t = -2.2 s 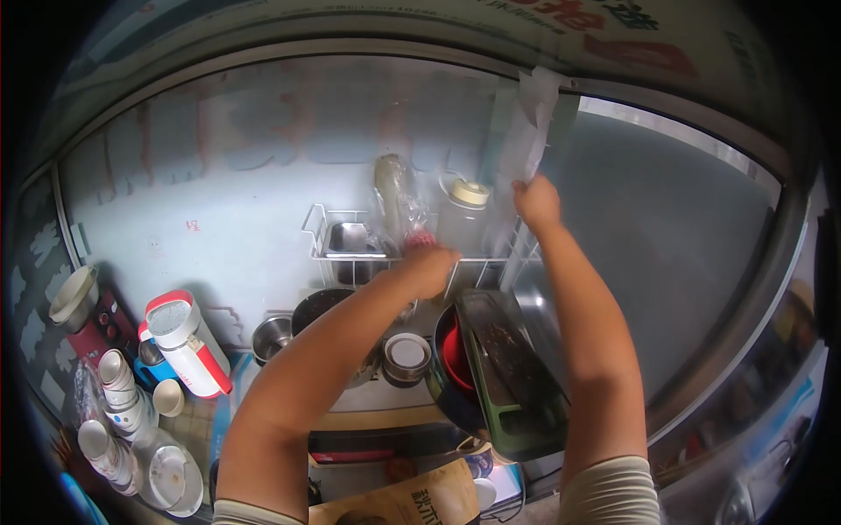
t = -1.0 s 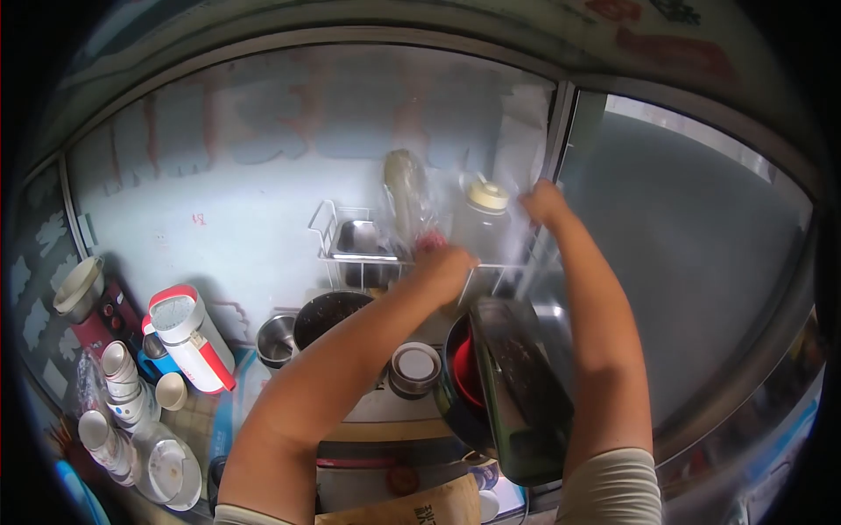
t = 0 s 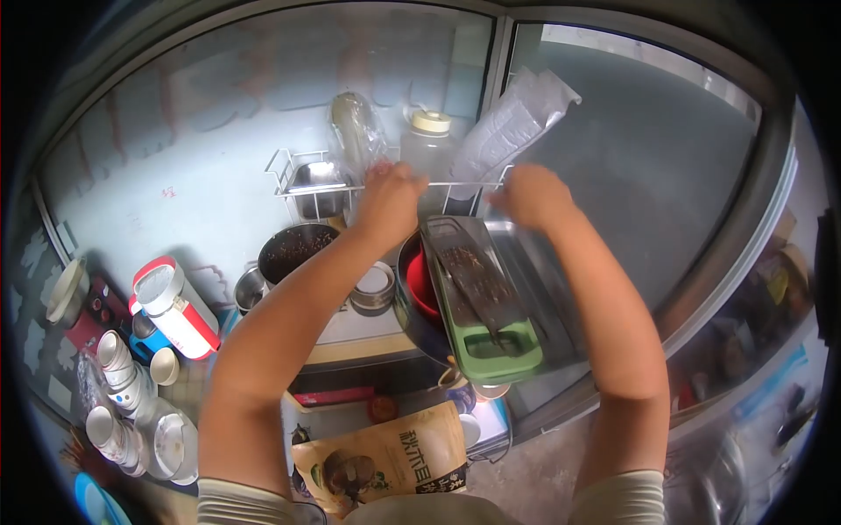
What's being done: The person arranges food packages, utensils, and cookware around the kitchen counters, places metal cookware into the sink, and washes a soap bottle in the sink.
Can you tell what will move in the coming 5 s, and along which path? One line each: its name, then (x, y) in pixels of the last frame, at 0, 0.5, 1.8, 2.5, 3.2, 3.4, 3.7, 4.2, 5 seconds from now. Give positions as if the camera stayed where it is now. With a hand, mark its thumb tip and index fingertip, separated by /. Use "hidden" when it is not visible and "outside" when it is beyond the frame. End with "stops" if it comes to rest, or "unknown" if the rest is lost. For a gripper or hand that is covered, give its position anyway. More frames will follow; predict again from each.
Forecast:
green-framed grater: (478, 297) (472, 293) (427, 141) (439, 176) (456, 185) stops
rectangular metal tray: (532, 289) (532, 289) (532, 289) (532, 289) (496, 295) (506, 285) (516, 265) (484, 297) (486, 292)
left hand: (411, 195)/(420, 178) (472, 275)/(461, 268) (351, 188)/(350, 188) (346, 201)/(376, 182) (421, 284)/(420, 271) (434, 350)/(430, 326) (438, 351)/(431, 321) (404, 382)/(398, 366) (401, 510)/(405, 495)
right hand: (491, 202)/(513, 193) (483, 269)/(489, 270) (472, 142)/(451, 115) (451, 176)/(423, 161) (494, 394)/(495, 325) (528, 366)/(529, 336) (556, 352)/(557, 328) (506, 400)/(510, 364) (450, 500)/(445, 485)

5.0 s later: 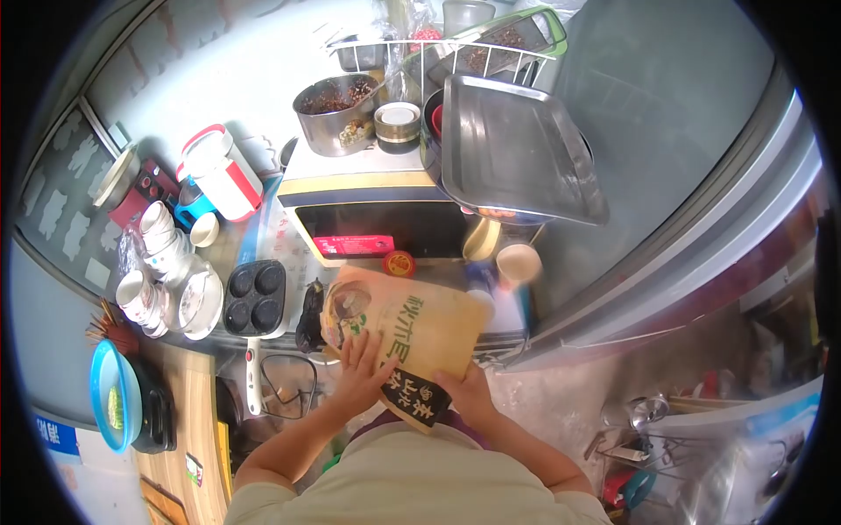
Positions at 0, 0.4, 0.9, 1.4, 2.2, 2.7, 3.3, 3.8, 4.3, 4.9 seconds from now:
brown paper food pouch: (405, 339) (304, 301) (223, 354) (212, 382) (175, 337) (162, 390) (179, 429) (185, 453) (178, 437) (186, 383)
dark purple eggplant: (310, 316) (310, 316) (310, 316) (310, 316) (310, 316) (329, 301) (331, 295) (344, 311) stops
four-hole electric egg pan with cord: (255, 298) (255, 298) (255, 298) (255, 298) (255, 298) (255, 298) (255, 298) (256, 296) (268, 229) (277, 227)
left hand: (388, 378)/(395, 359) (296, 355)/(286, 342) (229, 409)/(216, 396) (211, 436)/(196, 425) (156, 375)/(149, 364) (154, 424)/(149, 418) (184, 464)/(174, 459) (193, 484)/(184, 483) (186, 468)/(178, 465) (187, 420)/(181, 414)
right hand: (437, 372)/(438, 355) (444, 357)/(442, 342) (413, 379)/(411, 364) (386, 284)/(399, 252) (354, 295)/(359, 266) (324, 322)/(327, 282) (314, 331)/(302, 303) (260, 393)/(254, 393) (273, 304)/(266, 304) (276, 310)/(286, 286)

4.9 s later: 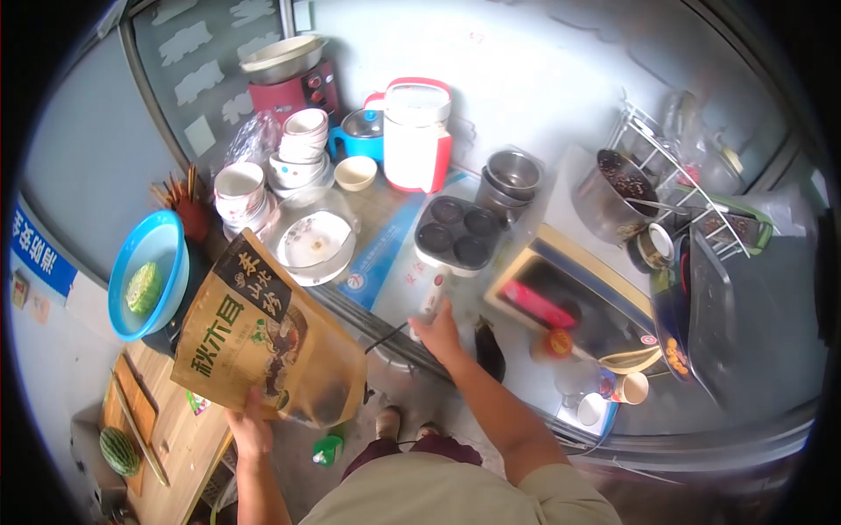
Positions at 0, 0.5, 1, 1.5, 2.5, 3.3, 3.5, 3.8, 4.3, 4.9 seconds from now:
brown paper food pouch: (267, 339) (267, 337) (303, 323) (322, 312) (311, 341) (286, 500) stops
four-hole electric egg pan with cord: (457, 234) (446, 251) (541, 103) (751, 244) (751, 377) stops
left hand: (254, 389)/(247, 376) (245, 380)/(239, 366) (276, 358)/(266, 337) (284, 334)/(282, 319) (294, 314)/(299, 296) (456, 510)/(481, 499) (434, 485)/(440, 491) (414, 452)/(431, 471) (455, 419)/(473, 431) (458, 492)/(438, 482)
right hand: (416, 317)/(437, 298) (446, 362)/(452, 335) (577, 353)/(594, 277) (710, 434)/(727, 384) outside/(699, 489) outside outside/(569, 522) (415, 523)/(440, 478) outside outside

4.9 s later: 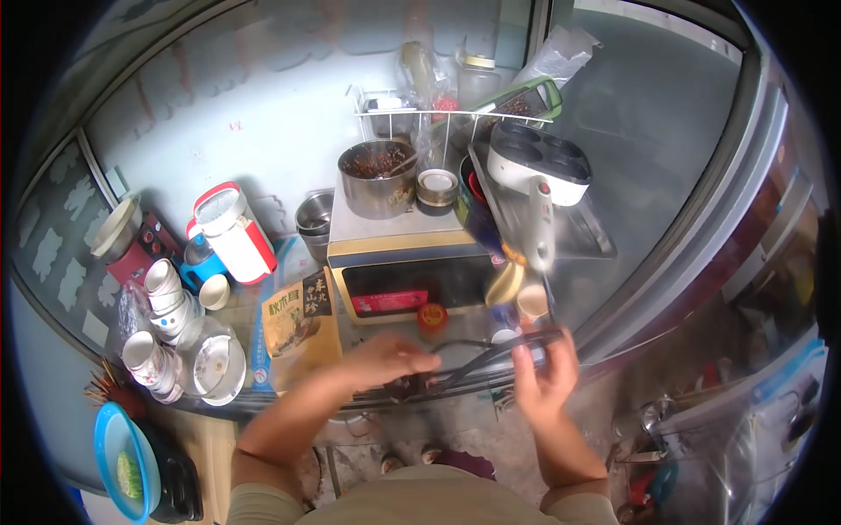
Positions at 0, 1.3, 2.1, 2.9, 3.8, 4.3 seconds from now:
dark purple eggplant: (405, 387) (405, 387) (405, 387) (405, 387) (405, 387) (380, 343)
four-hole electric egg pan with cord: (539, 161) (560, 164) (554, 160) (547, 161) (537, 158) (537, 158)
left hand: (438, 363)/(426, 375) (511, 132)/(510, 127) (474, 160)/(474, 137) (459, 155)/(471, 141) (406, 226)/(426, 203) (345, 381)/(336, 354)
right hand: (519, 340)/(529, 329) (531, 290)/(559, 225) (531, 269)/(550, 227) (527, 309)/(543, 283) (438, 347)/(438, 327) (385, 368)/(397, 336)

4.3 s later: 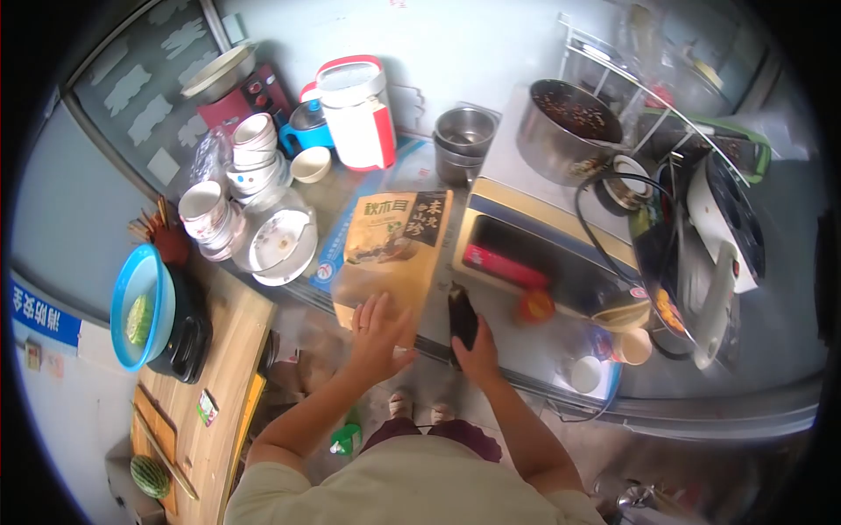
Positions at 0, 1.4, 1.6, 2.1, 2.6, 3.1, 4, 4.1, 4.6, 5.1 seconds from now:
brown paper food pouch: (392, 257) (383, 294) (382, 290) (343, 320) (332, 308) (329, 303) (366, 294) (367, 298) (370, 270) (681, 52)
left hand: (403, 343)/(409, 311) (329, 353)/(339, 343) (331, 363)/(337, 357) (326, 375)/(327, 373) (296, 353)/(290, 347) (303, 373)/(302, 362) (326, 342)/(329, 337) (325, 336)/(324, 328) (311, 305)/(313, 285) (317, 284)/(327, 267)
right hand: (451, 340)/(481, 312) (442, 318)/(436, 312) (450, 316)/(449, 304) (320, 253)/(322, 216) (321, 225)/(335, 215) (331, 334)/(323, 306) (407, 358)/(406, 350) (408, 361)/(407, 353) (421, 327)/(424, 323) (658, 95)/(636, 86)

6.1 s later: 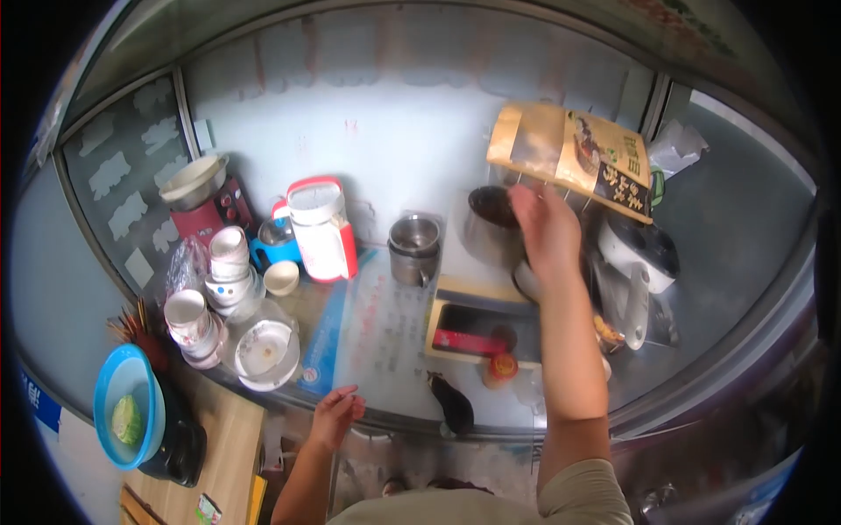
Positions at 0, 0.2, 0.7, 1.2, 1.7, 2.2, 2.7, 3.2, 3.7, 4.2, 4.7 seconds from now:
dark purple eggplant: (452, 406) (452, 406) (441, 428) (408, 519) outside hidden hidden hidden hidden hidden hidden
left hand: (349, 396)/(354, 387) (364, 404)/(369, 396) (417, 428)/(431, 409) outside outside unknown
right hand: (550, 189)/(533, 183) (441, 389)/(437, 372) (446, 440)/(446, 406) outside/(400, 512) outside unknown

